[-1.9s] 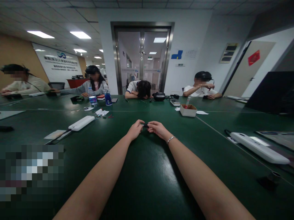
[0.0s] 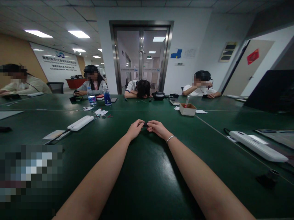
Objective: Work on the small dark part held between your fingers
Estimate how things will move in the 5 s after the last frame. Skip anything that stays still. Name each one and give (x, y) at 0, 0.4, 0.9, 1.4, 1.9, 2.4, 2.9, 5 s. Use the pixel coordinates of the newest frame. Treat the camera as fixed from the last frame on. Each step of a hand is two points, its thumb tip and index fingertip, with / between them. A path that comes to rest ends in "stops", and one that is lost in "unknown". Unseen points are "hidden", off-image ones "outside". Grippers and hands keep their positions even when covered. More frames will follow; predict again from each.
right hand: (146, 124)/(148, 123) (147, 125)/(148, 123) (146, 124)/(148, 123) (147, 124)/(148, 123) (147, 124)/(148, 123) (147, 124)/(148, 123) (145, 128)/(147, 124) (151, 134)/(152, 131)

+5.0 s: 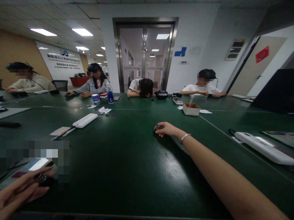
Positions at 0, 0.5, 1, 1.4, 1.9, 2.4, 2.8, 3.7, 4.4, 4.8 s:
small black part with metal tip: (157, 128) (151, 124) (151, 123) (152, 123) (150, 124) stops
right hand: (155, 133)/(155, 130) (147, 127)/(150, 127) (147, 126)/(150, 125) (148, 127)/(149, 125) (150, 127)/(147, 124) (152, 126)/(150, 122) stops

